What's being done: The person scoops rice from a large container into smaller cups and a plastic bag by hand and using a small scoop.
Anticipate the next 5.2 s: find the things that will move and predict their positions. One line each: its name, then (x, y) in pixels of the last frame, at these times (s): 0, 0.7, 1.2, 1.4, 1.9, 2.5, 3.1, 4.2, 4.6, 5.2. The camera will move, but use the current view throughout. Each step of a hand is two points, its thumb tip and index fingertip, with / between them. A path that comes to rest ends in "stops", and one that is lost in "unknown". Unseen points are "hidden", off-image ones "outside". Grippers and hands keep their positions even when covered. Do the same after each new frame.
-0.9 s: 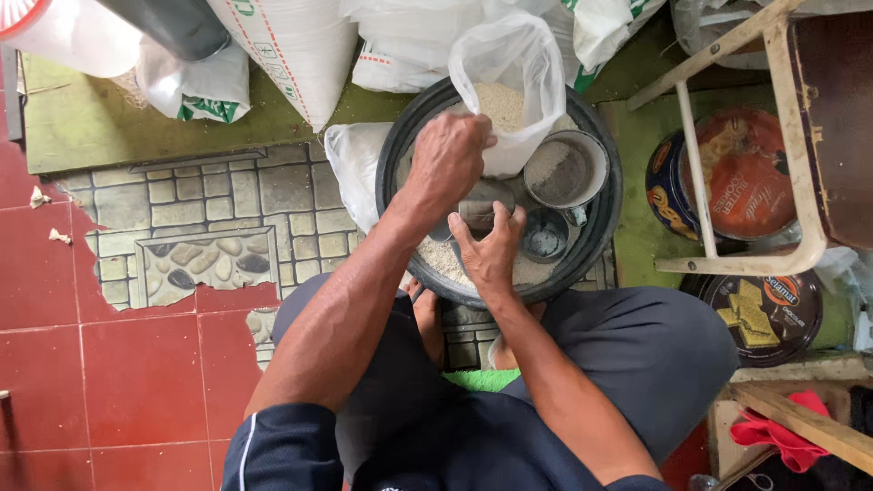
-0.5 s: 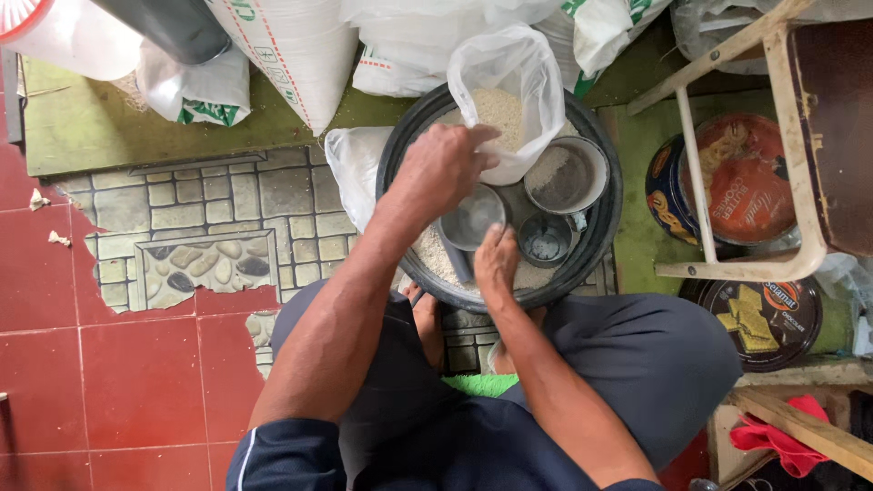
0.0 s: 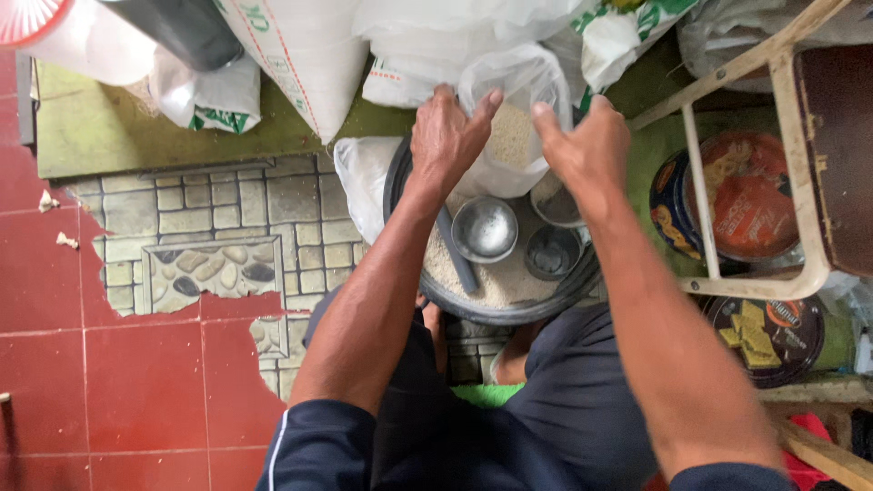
clear plastic bag of rice: (509, 134) (513, 122) (510, 156) (511, 162) (515, 144) (511, 136) (512, 153) (514, 130) (505, 150) (514, 226)
left hand: (497, 90)/(457, 108) (472, 114)/(470, 116) (559, 142)/(500, 117) (525, 130)/(473, 105) (511, 111)/(505, 117) (556, 81)/(537, 118) (574, 103)/(567, 125) (562, 58)/(571, 65) (561, 111)/(558, 118) (545, 172)/(532, 179)
right hand: (539, 106)/(586, 112) (549, 96)/(552, 113) (525, 96)/(525, 117) (516, 92)/(517, 121) (599, 106)/(621, 123) (570, 119)/(534, 127) (579, 83)/(564, 91) (491, 228)/(493, 220) (567, 144)/(507, 140) (562, 151)/(545, 157)

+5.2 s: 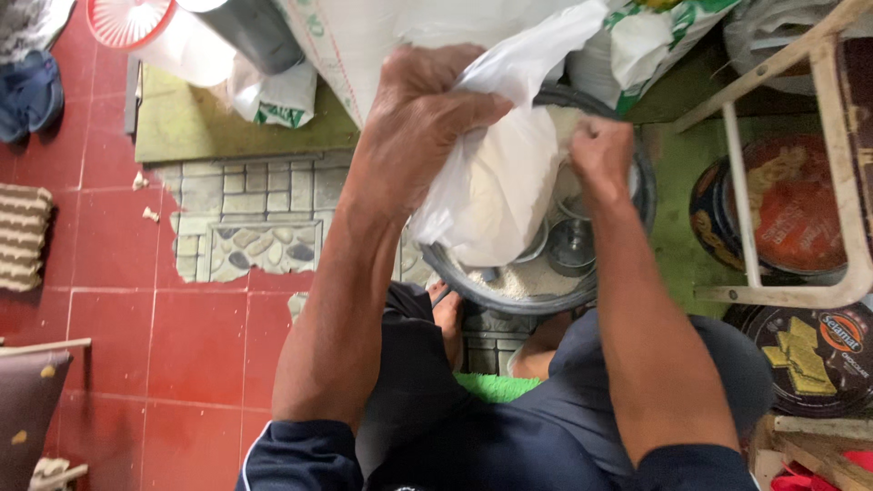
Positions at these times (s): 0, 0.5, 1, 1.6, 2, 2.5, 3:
clear plastic bag of rice: (494, 175) (355, 137) (275, 188) (359, 178) (351, 174) (352, 166) (345, 159)
left hand: (505, 110)/(495, 117) (308, 67)/(289, 53) (239, 148)/(245, 141) (343, 147)/(346, 158) (333, 140)/(342, 140) (344, 120)/(324, 95) (503, 203)/(493, 201)
right hand: (581, 139)/(563, 144) (690, 127)/(705, 130) (677, 122)/(692, 102) (652, 125)/(666, 107) (644, 123)/(655, 117) (623, 141)/(643, 120) (624, 208)/(635, 227)

